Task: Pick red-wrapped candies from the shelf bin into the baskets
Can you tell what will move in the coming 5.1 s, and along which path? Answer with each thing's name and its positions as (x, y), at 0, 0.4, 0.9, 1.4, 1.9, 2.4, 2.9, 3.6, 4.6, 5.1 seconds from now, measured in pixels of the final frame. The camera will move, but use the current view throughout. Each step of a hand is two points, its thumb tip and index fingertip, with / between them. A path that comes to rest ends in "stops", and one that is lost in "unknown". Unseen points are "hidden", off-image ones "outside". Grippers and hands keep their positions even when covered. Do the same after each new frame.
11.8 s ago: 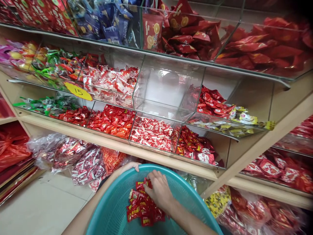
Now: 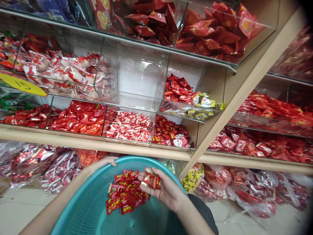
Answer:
handful of red and gold candies: (151, 180) (147, 177) (142, 182) (140, 187) (140, 186) (139, 184) (139, 189) stops
small red-wrapped candy: hidden hidden hidden hidden hidden (133, 178) (111, 152) (80, 117) (77, 120) (79, 118)
right hand: (154, 169)/(147, 170) (153, 162)/(143, 168) (144, 170)/(135, 175) (140, 172)/(131, 175) (140, 173)/(132, 176) (142, 172)/(132, 175) (141, 173)/(132, 176) (141, 172)/(133, 175) (142, 174)/(134, 175) (141, 175)/(133, 175)

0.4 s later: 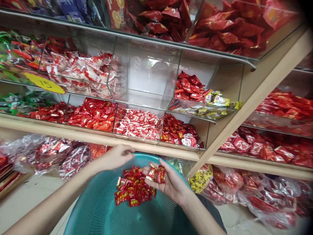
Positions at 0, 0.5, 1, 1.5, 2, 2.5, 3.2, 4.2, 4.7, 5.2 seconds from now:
handful of red and gold candies: (155, 174) (149, 178) (148, 183) (148, 182) (147, 179) (147, 184) stops
small red-wrapped candy: hidden hidden hidden hidden (141, 173) (121, 147) (93, 113) (91, 116) (92, 114) hidden
left hand: (135, 157)/(136, 157) (155, 183)/(150, 177) (146, 178)/(147, 181) (150, 183)/(150, 181) (148, 183)/(152, 173) (93, 114)/(95, 112) (90, 121)/(95, 117) (86, 126)/(92, 121) (91, 118)/(95, 116) (94, 120)/(100, 116)
right hand: (161, 160)/(152, 164) (152, 167)/(143, 170) (148, 168)/(140, 170) (148, 169)/(140, 171) (150, 168)/(141, 171) (149, 169)/(140, 171) stops

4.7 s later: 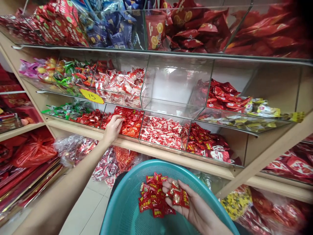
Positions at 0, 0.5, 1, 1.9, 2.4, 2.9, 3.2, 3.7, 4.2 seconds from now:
handful of red and gold candies: (178, 195) (177, 195) (177, 196) (175, 192) (174, 190) (172, 191) (162, 178) (160, 179) (159, 178)
red candy packet with yellow lettering: hidden hidden hidden hidden (184, 195) (182, 198) (183, 197) (179, 196) (183, 204)
left hand: (122, 123)/(125, 121) (124, 125)/(128, 121) (123, 126)/(128, 122) (158, 158)/(164, 152) (178, 205)/(179, 178) (176, 201)/(178, 189) (169, 184)/(169, 179) (168, 183)/(167, 180) (166, 180)/(166, 177)
right hand: (179, 181)/(169, 179) (178, 181)/(169, 180) (178, 181)/(168, 180) (177, 178)/(168, 178) (178, 179)/(171, 179) (178, 178)/(166, 181) (177, 183)/(172, 185) (183, 193)/(177, 187) (189, 208)/(185, 202)

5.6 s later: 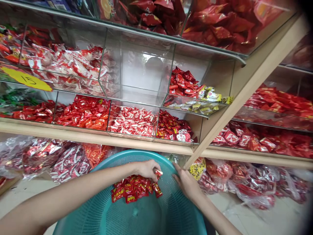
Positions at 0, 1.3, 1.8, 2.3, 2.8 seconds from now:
teal plastic basket: (133, 208) (143, 192) (138, 194) (145, 184) (145, 188)
left hand: (156, 183)/(160, 178) (141, 162)/(143, 153) (134, 154)/(133, 152) (135, 155)/(136, 151) (131, 162)/(134, 159)
right hand: (175, 175)/(173, 163) (177, 176)/(175, 164) (178, 133)/(180, 135) (174, 129)/(178, 126) (167, 131)/(170, 128)

